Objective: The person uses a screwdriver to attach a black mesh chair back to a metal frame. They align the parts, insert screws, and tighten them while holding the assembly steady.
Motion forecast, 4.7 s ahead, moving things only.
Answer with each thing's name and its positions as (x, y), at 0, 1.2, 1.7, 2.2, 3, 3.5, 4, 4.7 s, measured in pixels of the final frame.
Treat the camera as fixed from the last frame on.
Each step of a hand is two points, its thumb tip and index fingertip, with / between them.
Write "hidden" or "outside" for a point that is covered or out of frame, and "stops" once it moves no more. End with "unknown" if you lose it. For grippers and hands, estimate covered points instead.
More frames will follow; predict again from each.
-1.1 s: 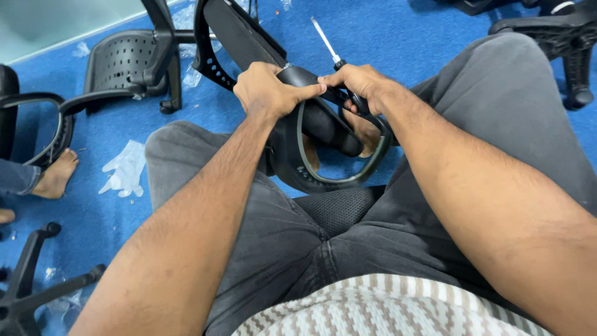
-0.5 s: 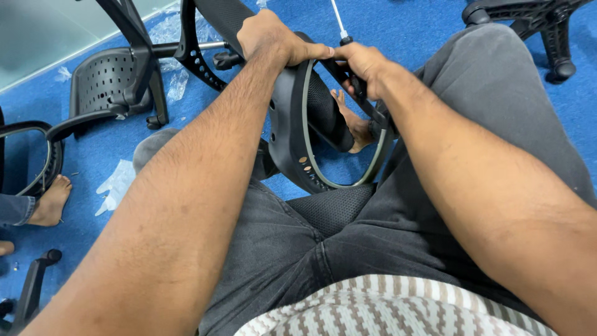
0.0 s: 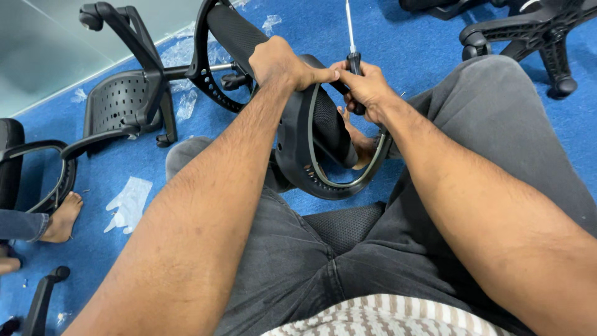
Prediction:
black-handled screwdriver: (354, 58) (316, 75) (322, 74) (306, 83) (317, 93) (351, 101) (347, 99) (346, 96)
black plastic loop armrest: (328, 129) (311, 132) (313, 132) (306, 134) (304, 151) (303, 135) (298, 147) (299, 150)
black mesh chair cushion: (285, 75) (267, 83) (275, 79) (271, 86) (258, 90) (277, 84) (273, 94) (271, 98)
left hand: (335, 75)/(288, 72) (298, 95)/(263, 75) (303, 86)/(270, 49) (283, 90)/(255, 52) (286, 97)/(218, 91) (302, 84)/(243, 53) (293, 108)/(235, 75) (293, 112)/(235, 80)
right hand: (332, 69)/(335, 71) (302, 96)/(299, 77) (317, 87)/(315, 74) (318, 108)/(297, 82) (316, 123)/(299, 103) (345, 105)/(355, 114) (359, 98)/(354, 87) (361, 99)/(351, 86)

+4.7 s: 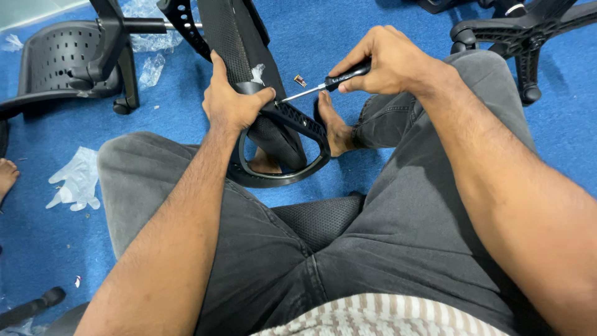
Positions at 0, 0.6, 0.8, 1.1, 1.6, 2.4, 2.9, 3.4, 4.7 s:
black-handled screwdriver: (330, 83) (329, 71) (335, 93) (332, 77) (330, 84) (329, 80) (325, 82) (327, 96) (318, 86)
black plastic loop armrest: (277, 136) (280, 132) (277, 136) (280, 136) (283, 140) (283, 141) (282, 141) (270, 150) (266, 149)
black mesh chair cushion: (250, 77) (252, 75) (249, 72) (249, 74) (247, 69) (244, 71) (243, 67) (242, 68) (238, 69)
left hand: (273, 95)/(211, 51) (270, 91)/(209, 48) (275, 96)/(212, 52) (274, 96)/(210, 55) (271, 102)/(209, 58) (270, 95)/(203, 61) (249, 88)/(223, 110) (254, 91)/(230, 91) (251, 92)/(229, 96)
right hand: (346, 87)/(337, 73) (352, 73)/(348, 59) (350, 73)/(367, 96) (360, 60)/(356, 58) (357, 70)/(350, 70) (354, 79)/(347, 58) (348, 82)/(343, 62) (341, 81)/(347, 97) (339, 81)/(330, 72)

